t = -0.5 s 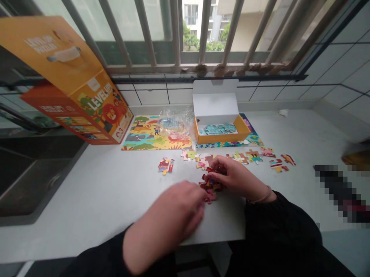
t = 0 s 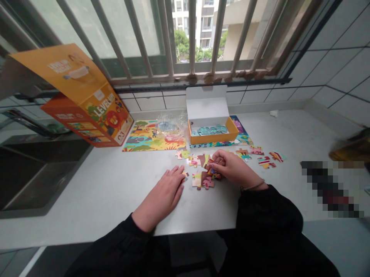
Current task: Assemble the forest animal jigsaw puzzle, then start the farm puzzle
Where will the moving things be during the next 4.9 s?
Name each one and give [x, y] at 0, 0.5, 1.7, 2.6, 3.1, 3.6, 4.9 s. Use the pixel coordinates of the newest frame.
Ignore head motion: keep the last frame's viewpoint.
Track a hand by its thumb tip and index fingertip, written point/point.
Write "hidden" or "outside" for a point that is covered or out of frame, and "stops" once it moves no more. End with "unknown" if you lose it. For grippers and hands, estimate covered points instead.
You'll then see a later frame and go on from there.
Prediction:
red and white puzzle piece: [185, 175] [177, 173] [182, 175] stops
brown and pink puzzle piece: [208, 181] [208, 181] [208, 181] [217, 178] stops
red-orange patterned puzzle piece: [213, 171] [234, 174] [236, 178] stops
purple and red striped puzzle piece: hidden [236, 165] [254, 173] [255, 173] hidden hidden hidden
left hand: [182, 186]/[186, 178] [174, 182]/[177, 179] [177, 184]/[180, 174] [189, 188]/[201, 184] [214, 134]/[210, 136] [208, 136]/[204, 130] [212, 135]/[207, 128]
right hand: [210, 165]/[214, 164] [227, 166]/[233, 166] [253, 169]/[259, 172] [217, 180]/[210, 182] [220, 157]/[222, 163] stops

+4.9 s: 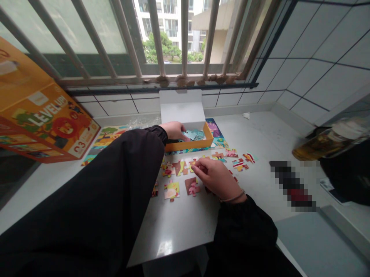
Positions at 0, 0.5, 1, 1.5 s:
bunch of teal-backed puzzle pieces: [187, 135] [189, 137] [189, 145] [187, 169]
left hand: [187, 141]/[184, 134] [193, 138]/[185, 138] [194, 147]/[191, 146] [182, 169]/[184, 164]
right hand: [194, 167]/[197, 172] [195, 167]/[196, 171] [207, 149]/[199, 156] [189, 169]/[189, 164]

